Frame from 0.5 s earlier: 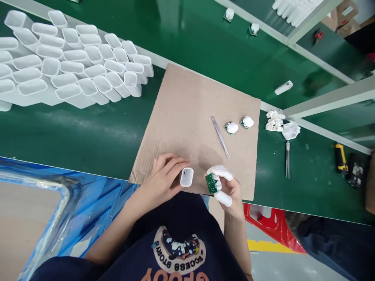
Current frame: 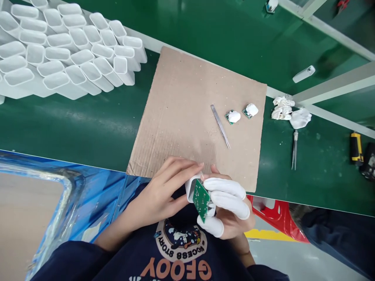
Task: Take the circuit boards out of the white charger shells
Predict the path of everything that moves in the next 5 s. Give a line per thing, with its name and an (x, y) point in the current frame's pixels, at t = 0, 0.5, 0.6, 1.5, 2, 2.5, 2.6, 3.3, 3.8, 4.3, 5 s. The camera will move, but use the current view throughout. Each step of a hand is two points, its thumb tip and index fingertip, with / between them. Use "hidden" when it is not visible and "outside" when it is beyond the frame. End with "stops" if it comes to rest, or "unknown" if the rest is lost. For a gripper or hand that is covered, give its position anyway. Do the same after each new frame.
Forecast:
white charger shell: (193, 188) (193, 189) (192, 187) (198, 183) (203, 199) (202, 198) (200, 195) (199, 199) (201, 190) (202, 184) (263, 65)
green circuit board with white top: (203, 200) (205, 198) (204, 197) (202, 185) (209, 199) (210, 197) (209, 194) (210, 198) (210, 191) (209, 187) (267, 63)
left hand: (195, 188)/(204, 166) (197, 190)/(208, 166) (197, 189)/(208, 165) (198, 190)/(211, 166) (204, 210)/(219, 173) (204, 213)/(222, 173) (203, 212)/(222, 173) (203, 211)/(219, 181) (201, 202)/(216, 175) (205, 201)/(216, 173) unknown
right hand: (204, 213)/(214, 198) (203, 210)/(208, 196) (201, 209)/(207, 194) (200, 206)/(200, 186) (218, 204)/(216, 200) (218, 200)/(221, 198) (220, 197)/(226, 199) (220, 195)/(213, 195) (213, 201)/(211, 198) (213, 191)/(210, 182) (258, 56)/(263, 52)

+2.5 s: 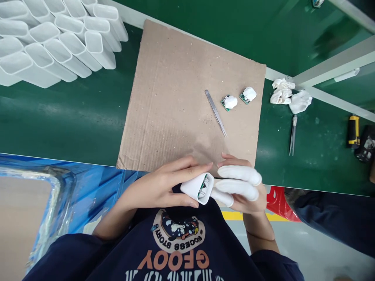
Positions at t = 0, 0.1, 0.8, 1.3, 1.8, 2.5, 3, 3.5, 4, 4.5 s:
white charger shell: (198, 188) (196, 186) (195, 189) (197, 181) (198, 174) (262, 42) (290, 51) stops
green circuit board with white top: (204, 188) (202, 185) (204, 190) (204, 182) (204, 176) (268, 33) hidden hidden hidden hidden
white charger shell: (25, 69) (25, 69) (25, 69) (25, 69) (25, 69) (25, 69) (25, 69) (42, 84) (141, 141) (174, 156)
green circuit board with white top: hidden hidden hidden outside outside outside outside (175, 126) (198, 141) (203, 143)
left hand: (199, 204)/(217, 162) (198, 203)/(217, 162) (198, 202)/(215, 170) (196, 193)/(211, 164) (200, 192)/(211, 162) unknown
right hand: (214, 190)/(216, 188) (215, 187)/(221, 188) (216, 185)/(208, 186) (209, 191)/(206, 188) (209, 181)/(204, 172) (257, 29)/(263, 25) (222, 29)/(224, 23) (186, 138)/(198, 139) (208, 145)/(200, 140) (206, 147)/(200, 142)

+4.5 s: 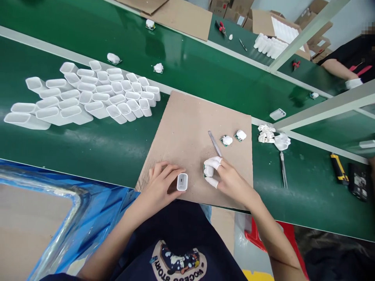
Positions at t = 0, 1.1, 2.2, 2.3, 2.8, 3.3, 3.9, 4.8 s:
white charger shell: (182, 182) (204, 201) (200, 197) (200, 196) (201, 199) (203, 199) (210, 207) (212, 209)
green circuit board with white top: (209, 170) (227, 197) (200, 208) (200, 207) (197, 206) (201, 207) (209, 216) (215, 221)
left hand: (182, 188)/(186, 172) (202, 215)/(206, 187) (200, 209)/(205, 184) (200, 209)/(205, 183) (198, 210)/(204, 184) (203, 212)/(210, 187) (208, 230)/(219, 193) (212, 230)/(226, 198)
right hand: (210, 175)/(205, 170) (224, 211)/(231, 185) (200, 218)/(209, 197) (199, 216)/(208, 194) (196, 217)/(208, 191) (200, 224)/(202, 211) (222, 223)/(221, 205) (221, 220)/(219, 214)

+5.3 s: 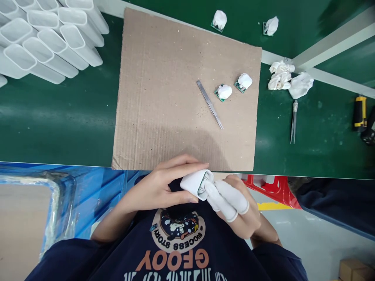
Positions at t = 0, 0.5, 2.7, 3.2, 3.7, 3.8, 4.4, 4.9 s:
white charger shell: (196, 184) (198, 198) outside stops
green circuit board with white top: (204, 185) (206, 195) hidden hidden hidden hidden hidden hidden
white charger shell: (32, 64) (32, 64) (32, 64) (32, 64) (23, 62) (44, 76) (177, 150) (182, 156)
green circuit board with white top: (271, 27) (271, 27) hidden (291, 51) (216, 121) (202, 138) (207, 134) (209, 151)
left hand: (199, 201)/(213, 164) (202, 215)/(219, 172) unknown
right hand: (216, 198)/(205, 192) (219, 197)/(215, 191) (262, 34)/(268, 28) (284, 39)/(289, 37) (226, 123)/(216, 123) (211, 138)/(203, 141) (222, 142)/(200, 133) (205, 159)/(202, 146)

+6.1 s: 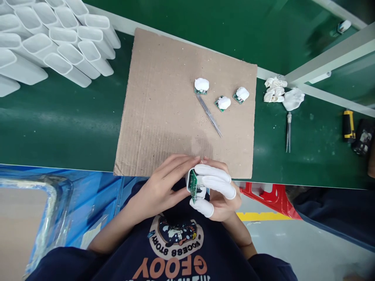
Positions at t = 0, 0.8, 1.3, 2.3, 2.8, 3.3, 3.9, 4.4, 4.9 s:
white charger shell: (192, 180) (194, 178) (196, 176) (196, 188) (193, 183) (193, 194) (185, 192) (187, 193) (188, 188)
green circuit board with white top: (196, 187) (195, 181) (198, 177) (198, 187) (195, 182) (196, 193) (191, 194) (191, 192) (189, 190)
left hand: (195, 184)/(204, 159) (192, 182)/(204, 157) (196, 184)/(204, 153) (193, 208)/(213, 163) (196, 202)/(212, 160) (191, 219)/(215, 170) (186, 212)/(209, 173) (184, 219)/(210, 173) (182, 218)/(201, 165)
right hand: (195, 198)/(203, 180) (192, 200)/(196, 189) (199, 193)/(197, 175) (208, 191)/(207, 187) (202, 187)/(198, 177) (208, 195)/(205, 180) (211, 191)/(203, 182) (216, 188)/(216, 190) (197, 187)/(192, 176)

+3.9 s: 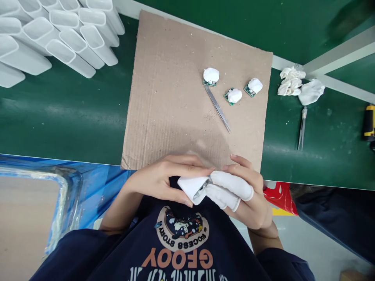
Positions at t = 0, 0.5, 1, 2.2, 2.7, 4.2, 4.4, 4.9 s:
white charger shell: (194, 189) (196, 190) (197, 185) (197, 176) (199, 169) (189, 152) (189, 153) (187, 157)
green circuit board with white top: (201, 191) (201, 190) (199, 187) (197, 177) (200, 169) (191, 152) (191, 153) (189, 157)
left hand: (195, 209)/(222, 171) (195, 217)/(222, 171) (191, 215)/(212, 162) (201, 182)/(201, 163) (201, 177)/(203, 154) (190, 162)/(189, 140) (190, 161)/(190, 141) (191, 166)/(188, 144)
right hand: (220, 189)/(214, 180) (226, 186)/(227, 188) (207, 184)/(203, 173) (227, 198)/(225, 196) (242, 171)/(231, 185) (330, 89)/(340, 101) (323, 95)/(341, 97) (318, 80)/(327, 96)

